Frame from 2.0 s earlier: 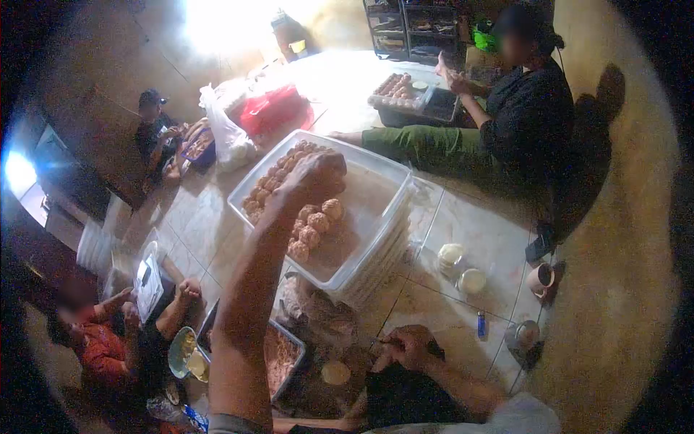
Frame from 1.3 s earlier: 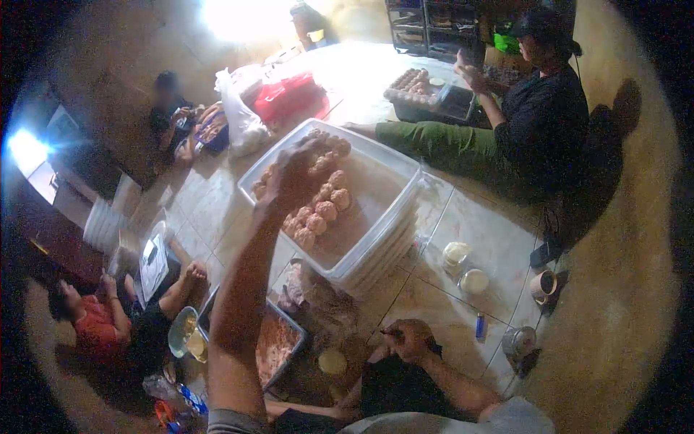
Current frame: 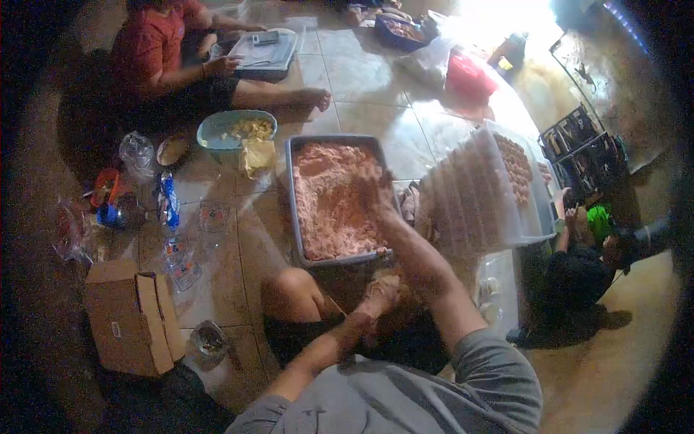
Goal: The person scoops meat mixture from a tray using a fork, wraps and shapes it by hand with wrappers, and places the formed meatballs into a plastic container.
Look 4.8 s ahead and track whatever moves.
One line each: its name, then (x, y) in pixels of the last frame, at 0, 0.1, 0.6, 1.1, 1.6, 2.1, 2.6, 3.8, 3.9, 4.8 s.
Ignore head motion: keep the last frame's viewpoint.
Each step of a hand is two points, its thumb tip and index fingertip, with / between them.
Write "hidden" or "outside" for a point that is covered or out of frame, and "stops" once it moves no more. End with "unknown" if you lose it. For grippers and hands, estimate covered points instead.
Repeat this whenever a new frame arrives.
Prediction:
metal fork: hidden hidden (336, 218) (342, 221) (400, 226) (402, 264) (402, 278) (417, 267) (396, 283) (397, 291)
round wrapper with meat filling (dumpling): (386, 280) (382, 279) (384, 280) (383, 280) (400, 259) (398, 255) (385, 277) (379, 273) (377, 278) (382, 284)
left hand: (400, 290)/(395, 285) (402, 291)/(398, 285) (404, 296)/(407, 282) (405, 300)/(408, 289) (382, 244)/(402, 246) (358, 225)/(406, 222) (358, 239)/(407, 257) (345, 240)/(388, 240) (348, 240)/(394, 243) (349, 250)/(391, 256)
right hand: (360, 184)/(356, 171) (341, 198)/(334, 186) (356, 203)/(342, 194) (351, 232)/(347, 218) (410, 237)/(407, 231) (408, 275)/(408, 267) (412, 296)/(410, 286) (428, 285)/(434, 272) (406, 301)/(407, 289) (410, 308)/(410, 300)

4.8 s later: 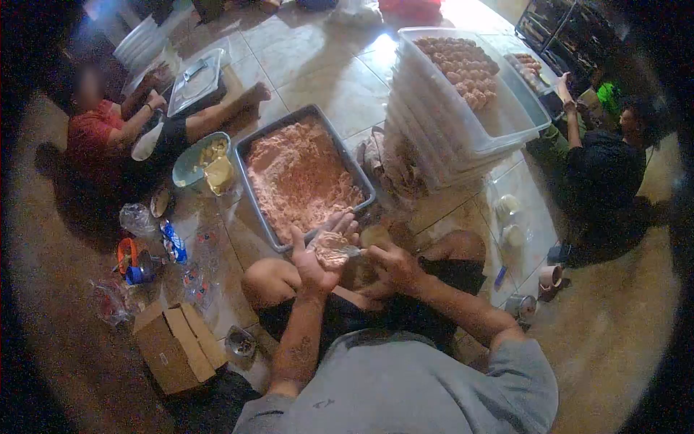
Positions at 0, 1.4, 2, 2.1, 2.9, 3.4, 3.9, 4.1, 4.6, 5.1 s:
metal fork: (354, 252) (373, 246) (379, 244) (374, 246) (376, 254) (377, 251) (357, 251) (370, 249) (346, 223) (360, 227)
round wrapper with meat filling (dumpling): (331, 250) (327, 241) (319, 246) (314, 239) (320, 247) (316, 242) (331, 238) (324, 247) (336, 248) (324, 248)
left hand: (288, 228)/(336, 217) (345, 240)/(335, 236) (336, 235)/(317, 228) (331, 231)/(312, 229) (337, 248)/(326, 236) (352, 257)/(335, 235) (347, 238)/(338, 234) (349, 256)/(333, 231) (354, 255)/(342, 247) (350, 263)/(333, 244)
right hand: (376, 266)/(371, 258) (380, 258)/(371, 251) (383, 256)/(376, 250) (380, 257)/(372, 253) (379, 269)/(373, 264) (382, 266)/(377, 258) (364, 274)/(366, 250) (391, 259)/(391, 250) (358, 232)/(357, 224) (375, 241)/(375, 235)

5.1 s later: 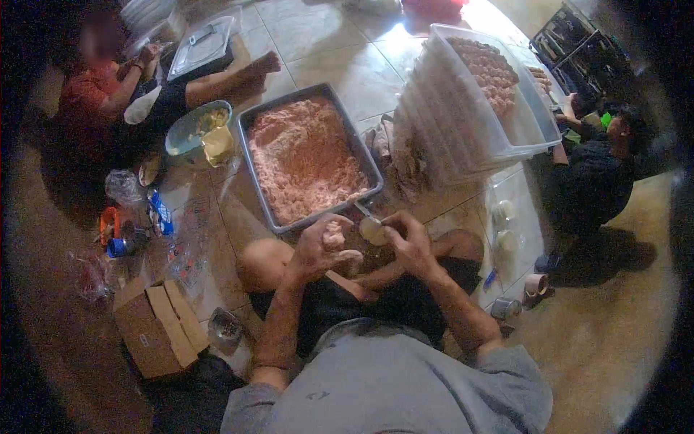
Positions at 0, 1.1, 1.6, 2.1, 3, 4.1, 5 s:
metal fork: (371, 216) (384, 220) (358, 228) (376, 218) (368, 232) (376, 207) (345, 242)
round wrapper with meat filling (dumpling): (334, 234) (316, 237) (332, 227) (320, 236) (333, 228) (314, 245) (322, 238)
left hand: (360, 253)/(344, 231) (349, 251)/(338, 230) (348, 226)/(338, 221) (351, 250)/(337, 236) (352, 228)/(340, 219) (340, 250)/(326, 249) (341, 234)/(335, 235)
right hand: (386, 231)/(386, 225) (404, 238)/(403, 231) (380, 242)/(380, 235) (381, 233)/(380, 234) (391, 247)/(392, 238) (384, 211)/(387, 206) (370, 254)/(367, 244)

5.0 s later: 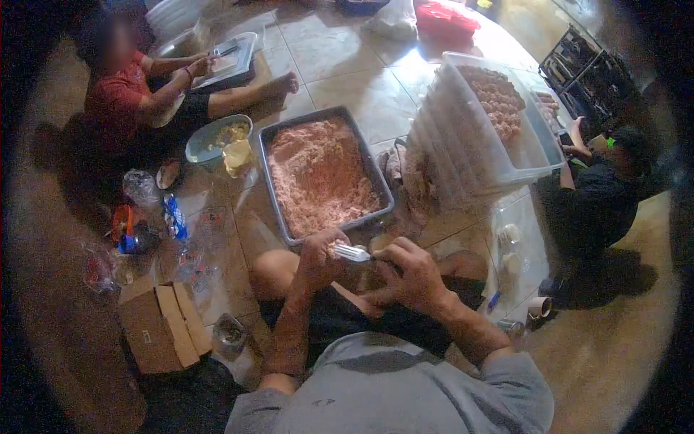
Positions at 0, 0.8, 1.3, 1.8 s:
metal fork: (357, 254) (353, 226) hidden hidden
round wrapper with meat filling (dumpling): (335, 250) (329, 237) (535, 132) (520, 129)
left hand: (353, 247)/(346, 249) (353, 249)/(340, 234) (352, 215)/(346, 202) (315, 214)/(314, 216)
right hand: (379, 266)/(377, 257) (362, 212)/(358, 203) (514, 156)/(515, 145) (519, 134)/(519, 130)

